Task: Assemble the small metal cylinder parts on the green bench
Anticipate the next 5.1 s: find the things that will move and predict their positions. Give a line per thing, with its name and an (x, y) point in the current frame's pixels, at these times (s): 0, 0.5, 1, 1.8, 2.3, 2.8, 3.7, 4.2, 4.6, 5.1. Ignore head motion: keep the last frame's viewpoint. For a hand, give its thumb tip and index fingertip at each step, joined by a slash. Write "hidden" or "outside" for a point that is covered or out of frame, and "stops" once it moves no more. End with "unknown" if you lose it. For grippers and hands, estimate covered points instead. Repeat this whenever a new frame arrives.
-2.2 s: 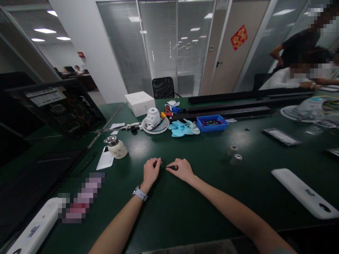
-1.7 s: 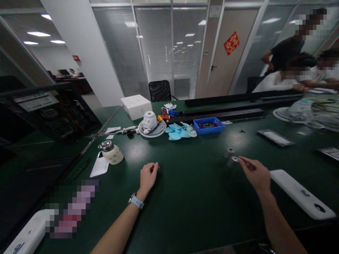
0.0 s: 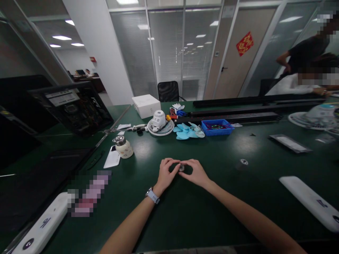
small metal cylinder: (182, 169) (182, 169) (183, 168) (239, 156) stops
small metal cylinder: (242, 164) (242, 164) (242, 164) (242, 164) (242, 164) (242, 164) (241, 164) (211, 156) (184, 171) (183, 172)
tiny metal screw: hidden hidden hidden hidden hidden hidden hidden hidden (181, 170) (174, 165)
tiny metal screw: hidden (179, 161) (172, 164) (173, 169) (173, 169) (212, 146) hidden hidden hidden hidden
left hand: (178, 165)/(179, 162) (177, 162)/(178, 161) (172, 166)/(172, 163) unknown
right hand: (180, 174)/(179, 164) (180, 175)/(180, 166) (180, 174)/(180, 166) (234, 156)/(239, 155) (181, 168)/(179, 162) (214, 149)/(212, 147) (243, 161)/(245, 155) (207, 161)/(210, 158) (179, 175)/(182, 172) (179, 177)/(182, 171)

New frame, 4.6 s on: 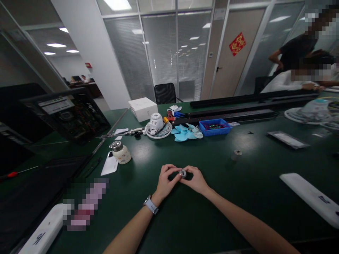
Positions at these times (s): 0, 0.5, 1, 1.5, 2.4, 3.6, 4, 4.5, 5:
small metal cylinder: (237, 155) (237, 155) (237, 155) (237, 155) (237, 155) (236, 153) (191, 166) (182, 172) (182, 171)
small metal cylinder: (183, 174) (182, 175) (205, 167) (243, 166) stops
tiny metal screw: (181, 173) (173, 168) (171, 172) (171, 172) (179, 170) hidden hidden hidden hidden
left hand: (180, 174)/(181, 170) (172, 169)/(173, 166) (164, 164)/(166, 163) (164, 164)/(166, 165) (163, 165)/(165, 165) (163, 164)/(165, 165) (165, 165)/(166, 164) (183, 169)/(183, 167) (168, 172)/(169, 169)
right hand: (179, 179)/(182, 175) (179, 181)/(182, 174) (204, 173)/(202, 167) (242, 170)/(239, 160) (181, 171)/(180, 168) (230, 153)/(236, 151) (189, 168)/(188, 157) (182, 180)/(183, 166) (181, 178)/(182, 167)

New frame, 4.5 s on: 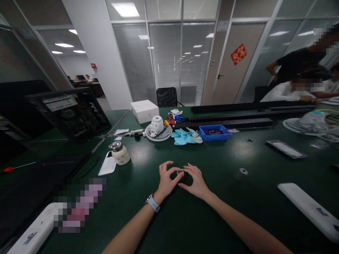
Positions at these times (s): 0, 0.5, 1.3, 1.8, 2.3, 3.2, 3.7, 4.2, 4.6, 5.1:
small metal cylinder: (181, 176) (180, 176) (236, 161) (233, 161) (230, 161) stops
small metal cylinder: (242, 174) (242, 174) (242, 174) (242, 174) (242, 174) (242, 174) (241, 172) (179, 176) (180, 178) (188, 174)
tiny metal screw: hidden hidden hidden hidden hidden hidden hidden hidden (180, 175) (172, 175)
tiny metal screw: hidden (168, 175) (166, 175) (166, 175) (170, 174) (231, 156) hidden hidden hidden hidden
left hand: (182, 174)/(182, 171) (166, 176)/(167, 173) (164, 169)/(164, 163) (161, 166)/(160, 161) (159, 165)/(159, 163) (160, 166)/(159, 164) (160, 166)/(160, 164) (171, 173)/(171, 167) (178, 176)/(179, 173) (170, 177)/(171, 175)
right hand: (179, 184)/(181, 171) (179, 182)/(181, 171) (229, 161)/(234, 159) (219, 156)/(222, 147) (171, 174)/(171, 173) (231, 156)/(232, 156) (240, 179)/(236, 172) (178, 183)/(178, 172) (177, 185)/(177, 175) (187, 179)/(187, 172)

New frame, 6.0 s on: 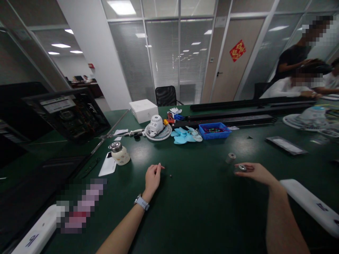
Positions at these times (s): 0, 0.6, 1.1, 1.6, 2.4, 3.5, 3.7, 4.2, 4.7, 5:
small metal cylinder: (230, 159) (230, 159) (230, 159) (230, 159) (232, 157) (183, 176) stops
tiny metal screw: (171, 176) (171, 176) (193, 163) (242, 165) hidden hidden hidden hidden hidden hidden
tiny metal screw: hidden hidden hidden hidden hidden hidden (177, 166) (171, 171) stops
left hand: (160, 164)/(164, 169) (159, 164)/(163, 169) (160, 165)/(164, 169) (161, 164)/(164, 170) (161, 165)/(164, 170) (182, 173)/(184, 171) (174, 168)/(175, 165) (169, 173)/(169, 170) (171, 176)/(170, 172) (170, 173)/(169, 173)
right hand: (237, 173)/(233, 167) (175, 181)/(174, 174) (196, 165)/(193, 163) (244, 167)/(243, 165) (228, 156)/(232, 155) (182, 180)/(181, 167) (181, 182)/(181, 167) (181, 182)/(181, 171) stops

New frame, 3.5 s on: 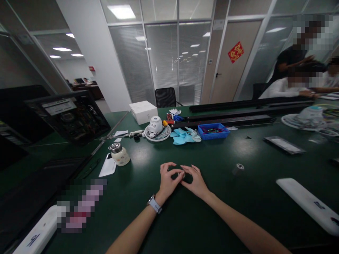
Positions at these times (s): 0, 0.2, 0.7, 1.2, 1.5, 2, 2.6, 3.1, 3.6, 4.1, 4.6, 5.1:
small metal cylinder: (182, 176) (181, 176) (182, 176) (181, 176) (181, 176) (226, 154) (230, 161) stops
small metal cylinder: (238, 169) (238, 169) (238, 169) (238, 169) (238, 169) (238, 169) (238, 169) (238, 169) (238, 169) (238, 169) (238, 169) (216, 164)
tiny metal screw: hidden (176, 166) (170, 172) (171, 175) (171, 174) (169, 172) (166, 173) (166, 174) (235, 154) (232, 156) hidden hidden
left hand: (181, 173)/(183, 172) (173, 168)/(174, 166) (168, 174)/(169, 170) (171, 176)/(169, 173) (169, 174)/(169, 173) (168, 174)/(169, 172) (159, 165)/(159, 164) (151, 165)/(153, 164) (153, 165)/(155, 165) stops
right hand: (181, 180)/(180, 167) (180, 182)/(180, 167) (180, 182)/(180, 171) (180, 182)/(180, 172) (179, 182)/(180, 173) (221, 153)/(226, 151) (219, 154)/(227, 145) (167, 174)/(167, 173) (236, 155)/(237, 155) (232, 157)/(234, 158) (240, 174)/(242, 167) (214, 169)/(216, 167)

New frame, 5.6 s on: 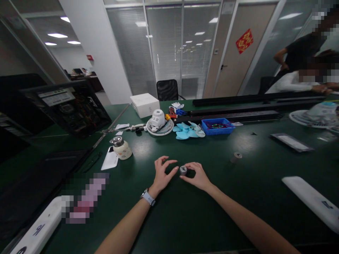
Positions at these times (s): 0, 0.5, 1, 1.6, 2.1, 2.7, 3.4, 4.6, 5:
small metal cylinder: (236, 158) (236, 158) (236, 158) (236, 158) (236, 158) (236, 158) (236, 158) (183, 171) (182, 172)
small metal cylinder: (183, 171) (184, 171) (184, 171) (226, 163) (242, 167) stops
tiny metal screw: hidden (181, 164) (171, 171) (169, 172) (169, 172) (167, 173) (242, 162) hidden hidden
left hand: (176, 168)/(176, 162) (178, 166)/(179, 163) (170, 174)/(170, 168) (157, 165)/(160, 171) (156, 165)/(159, 171) (156, 166)/(159, 172) (160, 166)/(163, 171) (169, 166)/(172, 164) (183, 170)/(183, 168)
right hand: (182, 177)/(184, 168) (181, 179)/(182, 168) (182, 178)/(183, 167) (224, 169)/(222, 162) (246, 161)/(252, 155) (168, 175)/(167, 172) (245, 164)/(243, 163) (181, 176)/(183, 161) (180, 179)/(180, 166)

